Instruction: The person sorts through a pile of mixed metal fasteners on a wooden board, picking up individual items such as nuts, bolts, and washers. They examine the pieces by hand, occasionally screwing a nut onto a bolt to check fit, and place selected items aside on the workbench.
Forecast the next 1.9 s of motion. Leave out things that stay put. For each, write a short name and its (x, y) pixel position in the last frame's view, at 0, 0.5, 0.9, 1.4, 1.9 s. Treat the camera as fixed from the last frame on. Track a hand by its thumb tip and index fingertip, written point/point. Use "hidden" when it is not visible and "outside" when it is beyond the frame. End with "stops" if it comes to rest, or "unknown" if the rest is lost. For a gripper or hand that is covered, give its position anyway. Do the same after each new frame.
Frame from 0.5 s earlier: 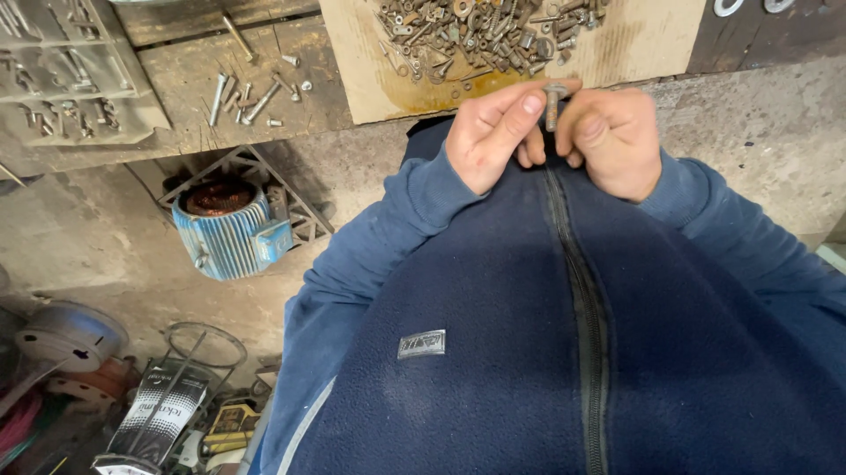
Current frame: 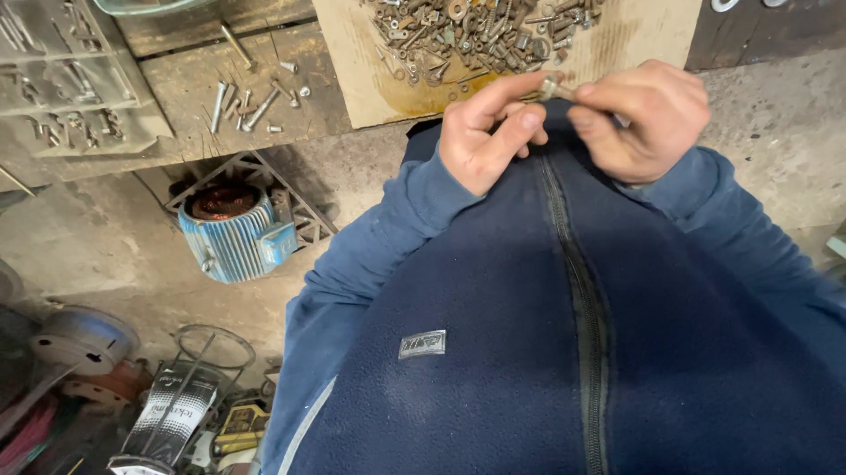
short metal bolt: (556, 91) (549, 99) (543, 109) (490, 99) (497, 106)
left hand: (535, 121)/(542, 79) (556, 139)/(534, 134) (543, 129)/(526, 131) (480, 95)/(469, 94) (484, 103)/(481, 91)
right hand: (561, 106)/(582, 91) (546, 126)/(562, 109) (546, 115)/(559, 102) (541, 92)/(542, 65) (509, 100)/(514, 77)

